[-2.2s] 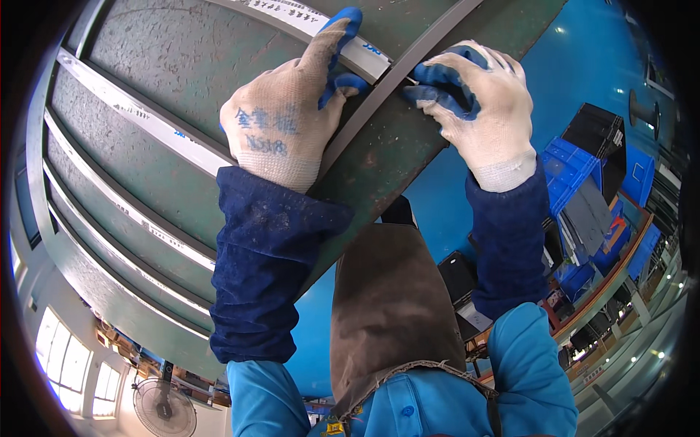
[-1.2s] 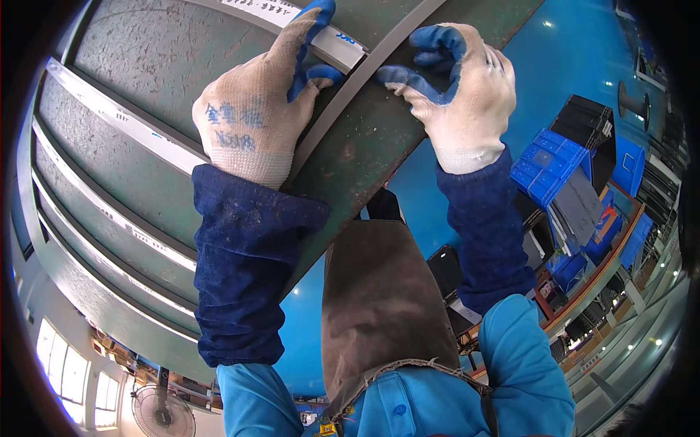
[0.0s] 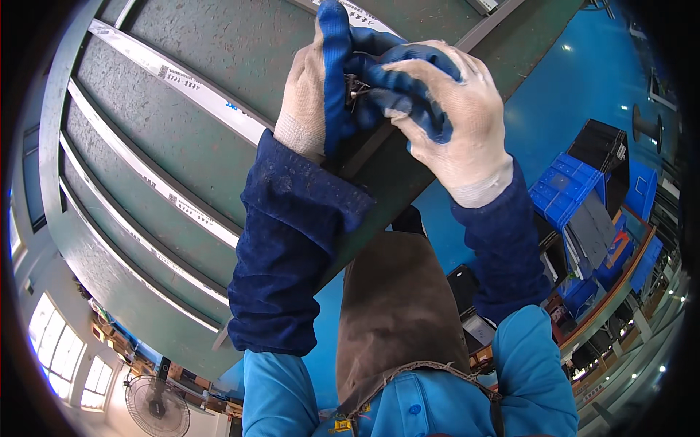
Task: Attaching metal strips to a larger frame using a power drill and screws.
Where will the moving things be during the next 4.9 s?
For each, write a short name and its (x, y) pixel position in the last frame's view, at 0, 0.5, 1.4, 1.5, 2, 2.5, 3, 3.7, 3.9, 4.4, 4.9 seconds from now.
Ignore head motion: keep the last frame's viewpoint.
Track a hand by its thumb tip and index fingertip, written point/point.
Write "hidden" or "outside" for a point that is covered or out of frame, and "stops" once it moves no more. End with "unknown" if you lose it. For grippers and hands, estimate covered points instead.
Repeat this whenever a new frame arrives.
handful of screws: (354, 88) hidden hidden hidden hidden hidden hidden (349, 106) (311, 141) (283, 193) hidden
small metal screw: hidden hidden hidden hidden hidden hidden hidden hidden hidden (295, 170) (369, 180)
left hand: (347, 20)/(377, 40) (382, 56)/(396, 70) (361, 75)/(378, 24) (362, 74)/(380, 24) (361, 72)/(377, 25) (368, 72)/(381, 24) (365, 82)/(385, 31) (354, 72)/(381, 46) (339, 113)/(353, 67) (293, 154)/(315, 136) (300, 177)/(287, 127)
right hand: (396, 107)/(385, 68) (436, 94)/(456, 54) (435, 118)/(447, 97) (435, 119)/(447, 98) (431, 114)/(439, 94) (443, 101)/(446, 85) (431, 104)/(438, 81) (408, 127)/(407, 94) (363, 149)/(347, 125) (323, 191)/(301, 179) (382, 188)/(384, 176)

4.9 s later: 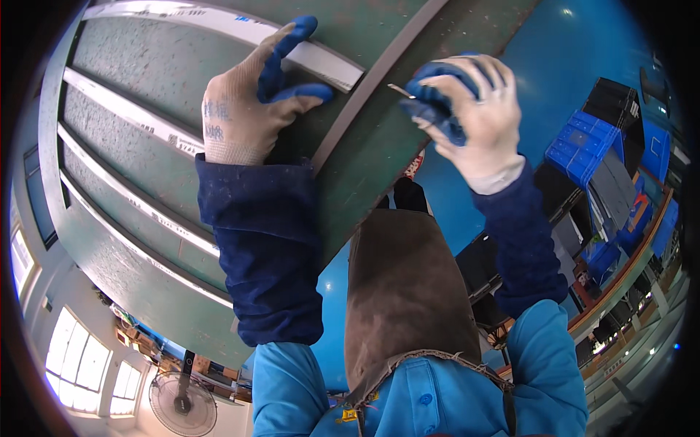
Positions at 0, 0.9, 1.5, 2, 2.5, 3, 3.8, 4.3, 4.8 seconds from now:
small metal screw: (400, 91) (392, 84) (387, 80) (394, 86) (389, 77) (389, 76) (386, 75) (382, 77) hidden
left hand: (319, 94)/(301, 41) (324, 101)/(307, 38) (321, 97)/(321, 41) (321, 90)/(326, 58) (319, 88)/(324, 63) (325, 90)/(325, 62) (320, 91)/(318, 64) (317, 88)/(315, 63) (321, 89)/(310, 59)
right hand: (415, 102)/(418, 82) (398, 88)/(396, 64) (407, 92)/(399, 69) (421, 79)/(409, 41) (405, 69)/(407, 34) (415, 69)/(407, 37) (406, 75)/(402, 47) (401, 81)/(400, 44) (401, 73)/(395, 35)

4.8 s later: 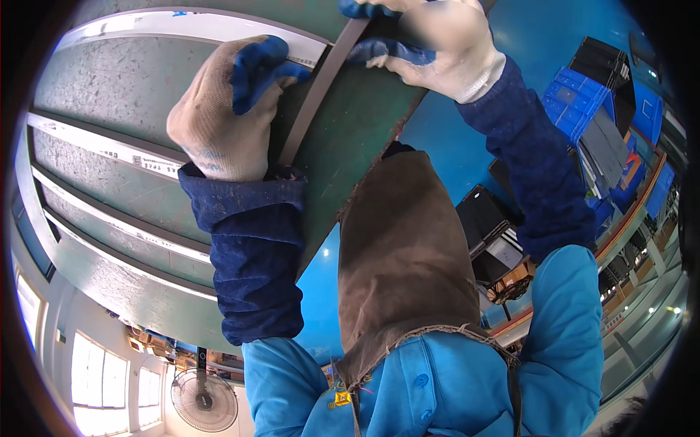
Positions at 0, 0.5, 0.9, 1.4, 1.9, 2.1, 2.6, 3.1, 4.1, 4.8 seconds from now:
small metal screw: hidden hidden hidden hidden (345, 55) (348, 86) (319, 68) (323, 65) (323, 70) hidden
left hand: (282, 77)/(263, 48) (167, 45)/(257, 31) (147, 56)/(251, 20) (250, 49)/(269, 56) (271, 51)/(268, 37) (261, 65)/(235, 27) (275, 74)/(251, 14) (272, 71)/(260, 7) (275, 82)/(247, 22) (368, 9)/(395, 16)
right hand: (371, 48)/(359, 7) (307, 87)/(285, 39) (282, 78)/(255, 43) (291, 45)/outside (363, 75)/(375, 47) (377, 93)/(376, 77) (364, 75)/(356, 39) (351, 93)/(359, 49) (349, 103)/(360, 73) (404, 92)/(420, 52)

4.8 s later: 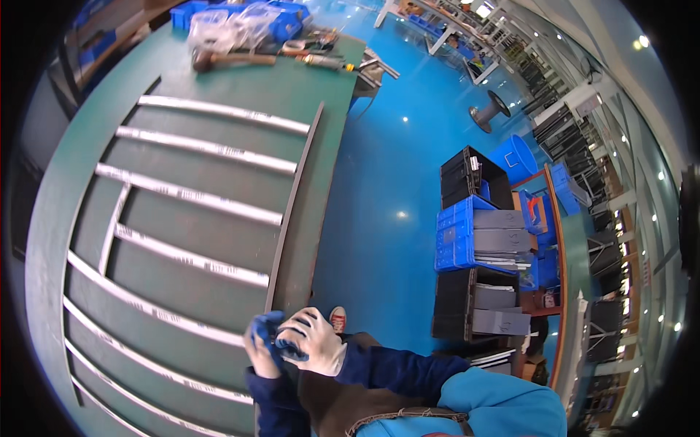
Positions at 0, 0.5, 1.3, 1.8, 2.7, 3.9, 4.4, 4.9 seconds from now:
silver and brass power drill: (325, 62) (325, 62) (325, 62) (325, 62) (367, 140) (354, 149) stops
left hand: (263, 326)/(274, 319) (306, 221)/(318, 226) (253, 154)/(262, 153) (259, 143)/(252, 145) (273, 125)/(252, 137) (266, 133)/(247, 146) stops
right hand: (287, 347)/(283, 334) (345, 243)/(338, 227) (296, 109)/(296, 94) (320, 90)/(317, 73) (385, 148)/(365, 154) (369, 169)/(352, 158) stops

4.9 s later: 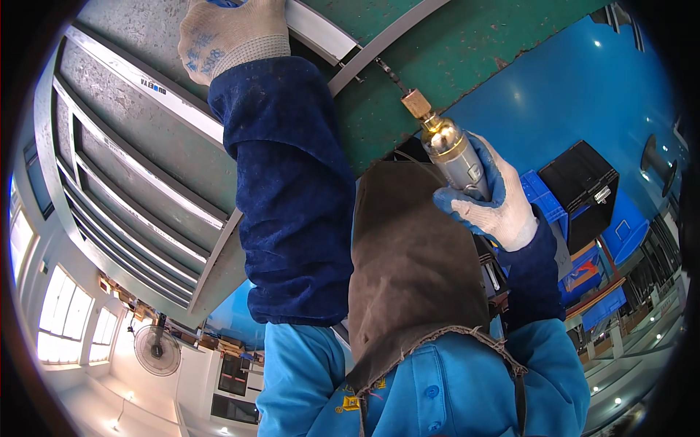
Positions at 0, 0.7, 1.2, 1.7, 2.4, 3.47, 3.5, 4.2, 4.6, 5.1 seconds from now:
silver and brass power drill: (452, 153) (448, 168) (445, 168) (440, 179) (446, 169) (363, 222) (361, 222) (366, 224) (366, 222) (363, 228)
left hand: outside/(222, 17) outside/(240, 16) outside/(239, 14) outside/(241, 13) outside/(248, 14) (212, 90)/(176, 99) (203, 95)/(174, 99) (257, 154)/(271, 147) (262, 153)/(274, 151) unknown
right hand: (444, 209)/(451, 140) (433, 211)/(449, 148) (432, 214)/(448, 151) (428, 224)/(442, 162) (431, 208)/(450, 148) (349, 257)/(369, 204) (350, 256)/(370, 204) (358, 261)/(368, 206) (354, 258)/(373, 203) (356, 260)/(370, 212)

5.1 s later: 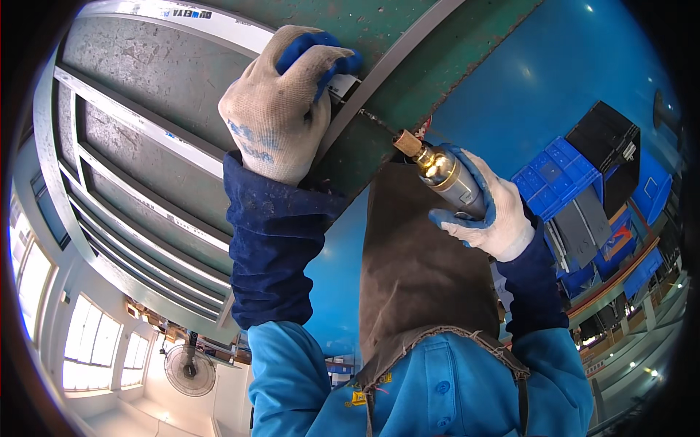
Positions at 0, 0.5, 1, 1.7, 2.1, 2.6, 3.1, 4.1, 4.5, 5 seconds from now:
silver and brass power drill: (446, 177) (449, 175) (443, 195) (378, 234) (380, 234) (392, 221) (380, 236) (369, 248) (368, 242) (373, 236)
right hand: (439, 222)/(454, 154) (440, 212)/(458, 149) (439, 231)/(450, 169) (370, 270)/(379, 218) (373, 271)/(381, 218) (379, 260)/(395, 205) (373, 267)/(385, 217) (364, 282)/(369, 229) (367, 284)/(370, 227) (371, 272)/(377, 221)

